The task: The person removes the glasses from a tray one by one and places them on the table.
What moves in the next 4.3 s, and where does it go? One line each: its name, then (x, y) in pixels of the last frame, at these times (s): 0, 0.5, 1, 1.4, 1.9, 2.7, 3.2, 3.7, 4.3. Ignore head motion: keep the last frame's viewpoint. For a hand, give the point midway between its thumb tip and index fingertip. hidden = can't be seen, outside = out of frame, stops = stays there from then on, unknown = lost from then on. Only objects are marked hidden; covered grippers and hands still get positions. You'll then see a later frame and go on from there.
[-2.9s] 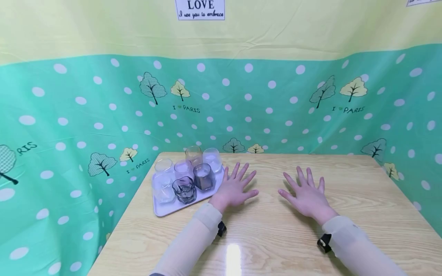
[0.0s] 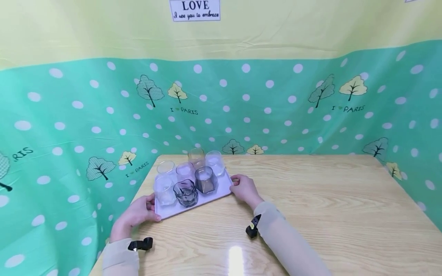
lavender plastic tray: (192, 191) (200, 187) (206, 183) stops
clear faceted glass: (214, 163) (225, 165) (231, 166) (231, 167) (231, 167) (231, 166) (232, 167) (232, 166) (253, 159)
smoky gray hexagonal glass: (205, 179) (214, 180) stops
dark twisted-pattern glass: (186, 192) (192, 190) (196, 187) stops
left hand: (154, 208) (161, 202) (166, 198) stops
right hand: (229, 185) (237, 189) (240, 190) (241, 169) (232, 164) (231, 162) (230, 162) (230, 162) (252, 154)

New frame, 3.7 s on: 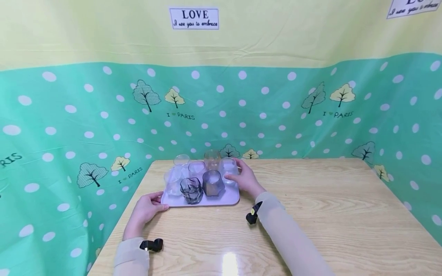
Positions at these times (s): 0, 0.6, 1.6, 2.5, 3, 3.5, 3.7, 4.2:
clear faceted glass: (229, 170) (249, 162) stops
right hand: (227, 166) (248, 158) (253, 159) (253, 160) (254, 159) (257, 160) stops

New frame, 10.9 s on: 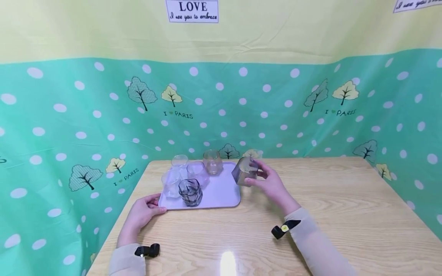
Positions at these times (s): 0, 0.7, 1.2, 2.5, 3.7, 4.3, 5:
smoky gray hexagonal glass: (244, 172) (276, 161) stops
right hand: (248, 169) (279, 159) (282, 160) (280, 159) (280, 160) (286, 155) (239, 168)

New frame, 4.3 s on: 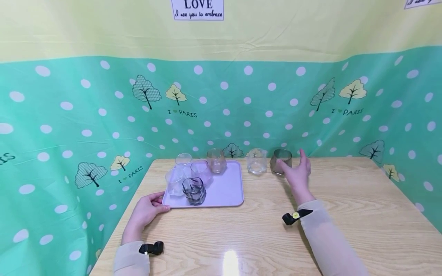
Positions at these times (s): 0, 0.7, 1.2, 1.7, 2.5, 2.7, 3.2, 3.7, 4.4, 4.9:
right hand: (290, 154) (243, 167) (205, 182) (191, 184) (191, 187) (191, 188) (193, 188) stops

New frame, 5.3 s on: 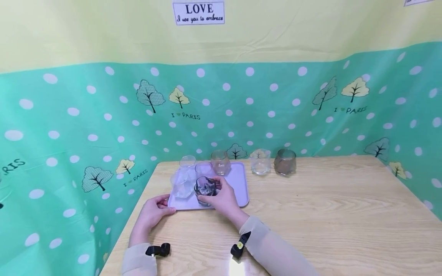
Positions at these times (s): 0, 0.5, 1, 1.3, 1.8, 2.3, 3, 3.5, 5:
dark twisted-pattern glass: (205, 190) (234, 187) (276, 184) (299, 181) (316, 175) (315, 170) (311, 165) stops
right hand: (202, 188) (231, 186) (277, 180) (300, 177) (319, 171) (318, 165) (312, 161) stops

